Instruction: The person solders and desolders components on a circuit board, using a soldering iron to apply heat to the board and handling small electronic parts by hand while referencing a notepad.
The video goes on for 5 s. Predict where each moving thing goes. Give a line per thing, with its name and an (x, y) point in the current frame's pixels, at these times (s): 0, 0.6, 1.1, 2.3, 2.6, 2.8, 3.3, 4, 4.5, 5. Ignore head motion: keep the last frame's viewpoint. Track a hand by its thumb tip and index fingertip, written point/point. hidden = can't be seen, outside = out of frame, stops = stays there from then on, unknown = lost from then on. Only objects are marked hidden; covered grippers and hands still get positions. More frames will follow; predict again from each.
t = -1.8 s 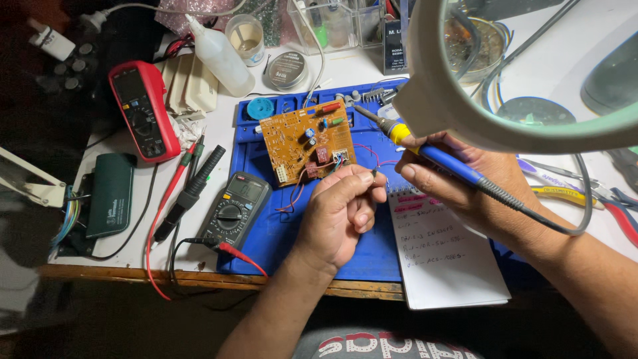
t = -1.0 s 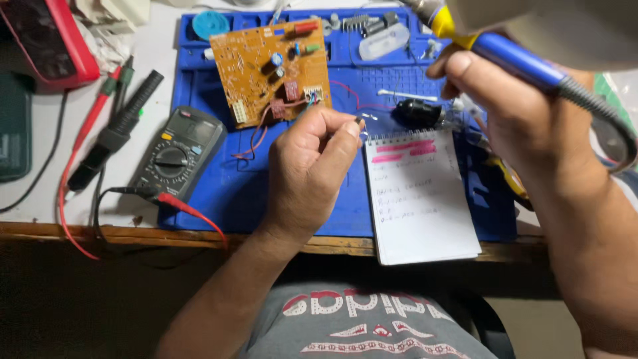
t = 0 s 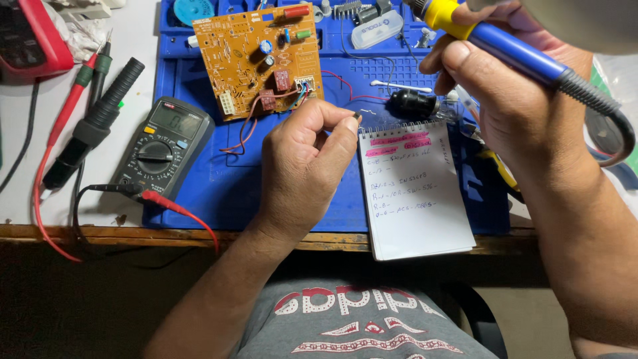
blue and yellow soldering iron: (488, 36) (485, 39) (497, 34) outside outside outside outside outside hidden hidden
small black component with wire leads: (357, 116) (364, 128) (335, 156) (317, 174) (321, 179) (322, 181) (322, 182) (311, 171) (309, 164) (292, 153)
left hand: (351, 123)/(353, 131) (355, 137)/(358, 140) (327, 157)/(315, 182) (298, 171)/(296, 194) (300, 176)/(297, 198) (302, 178)/(298, 199) (300, 179)/(299, 198) (298, 176)/(288, 193) (303, 166)/(289, 185) (285, 155)/(280, 169)
right hand: (449, 46)/(460, 27) (443, 48)/(456, 23) (468, 42)/(455, 24) outside outside outside outside outside (545, 68)/(553, 22) (474, 187)/(482, 152)

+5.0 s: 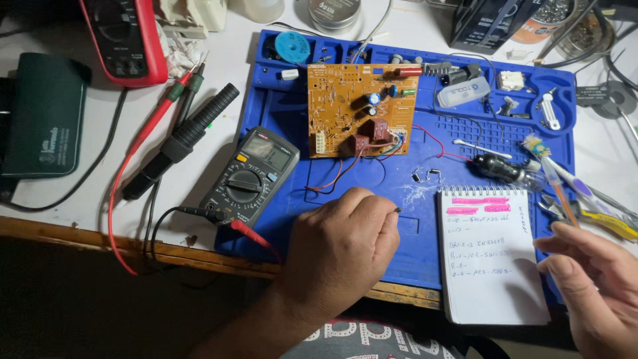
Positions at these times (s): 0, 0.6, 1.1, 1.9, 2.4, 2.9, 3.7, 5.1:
orange and green circuit board: (362, 110) (362, 110) (362, 110) (362, 110) (396, 108) (413, 115) (411, 116) (400, 114)
small black component with wire leads: (398, 209) (388, 180) (391, 104) (391, 109) (388, 110) hidden hidden hidden
left hand: (389, 210)/(383, 224) (376, 181)/(376, 191) (374, 100)/(369, 116) (379, 110)/(373, 108) (375, 109)/(373, 105) (387, 132)/(382, 137) (392, 125)/(386, 136) (374, 94)/(372, 104)
right hand: (556, 262)/(563, 226) (548, 257)/(546, 232) (546, 262)/(543, 235) stops

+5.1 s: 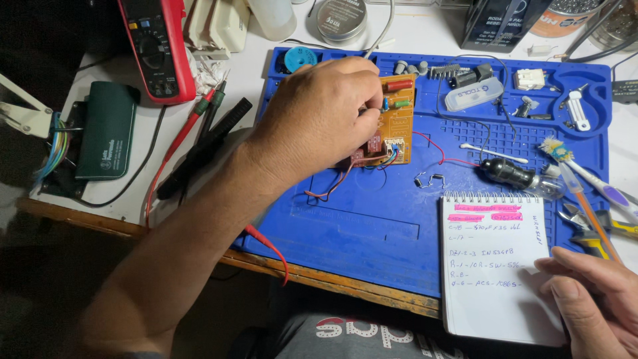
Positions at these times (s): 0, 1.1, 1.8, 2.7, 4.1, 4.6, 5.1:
orange and green circuit board: (387, 122) (380, 126) (397, 149) stops
left hand: (363, 103)/(360, 113) (358, 108)/(353, 108) (359, 108)/(354, 107) (354, 107)/(361, 115) (376, 109)/(383, 111) (367, 126)/(386, 110) (380, 97)/(394, 102)

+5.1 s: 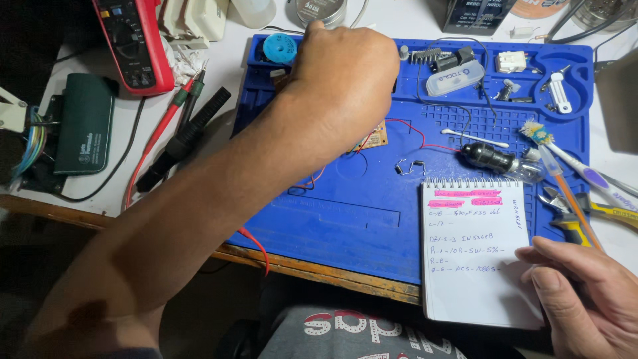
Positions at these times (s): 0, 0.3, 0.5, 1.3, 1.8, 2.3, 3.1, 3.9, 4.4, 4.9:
left hand: (357, 83)/(372, 88) (394, 170)/(389, 183) (371, 198)/(371, 206) (327, 98)/(340, 109) (341, 99)/(340, 102) (323, 83)/(330, 83) (327, 75)/(328, 83) (334, 81)/(332, 83) (325, 78)/(328, 85) (333, 82)/(328, 88)

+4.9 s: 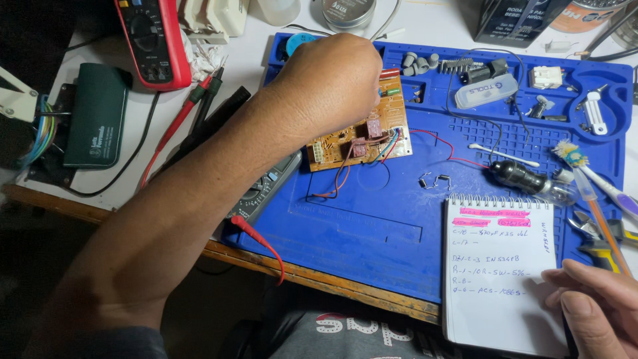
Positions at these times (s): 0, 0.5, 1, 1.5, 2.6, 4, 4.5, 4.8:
orange and green circuit board: (366, 128) (366, 128) (366, 128) (371, 127) (387, 122) (369, 210) (361, 221) (361, 223)
left hand: (358, 89)/(352, 95) (357, 87)/(355, 96) (361, 85)/(362, 100) (368, 90)/(368, 104) (370, 104)/(364, 110) (383, 232)/(404, 212) (371, 258)/(373, 267) (371, 261)/(376, 269)

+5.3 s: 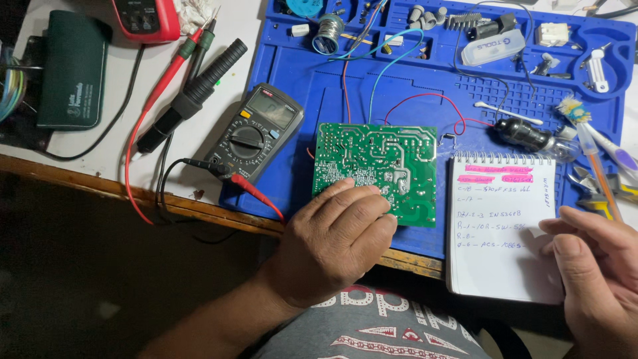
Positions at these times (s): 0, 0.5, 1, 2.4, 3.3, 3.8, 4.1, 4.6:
orange and green circuit board: (376, 174) (412, 127) (418, 122) (380, 138) (379, 140) (377, 140) (402, 133) (373, 127)
small black component with wire leads: hidden hidden hidden hidden hidden hidden (409, 163) (443, 216)
left hand: (387, 218)/(390, 225) (400, 123)/(397, 121) (399, 135)/(391, 128) (376, 185)/(389, 175) (376, 183)/(387, 171) (377, 176)/(386, 169) (367, 138)/(386, 126) (386, 84)/(386, 92)
right hand: (565, 239)/(569, 211) (454, 206)/(442, 172) (397, 139)/(393, 144) (391, 189)/(412, 183) (385, 193)/(401, 185) (387, 186)/(388, 174) (411, 172)/(410, 171) (446, 230)/(441, 228)

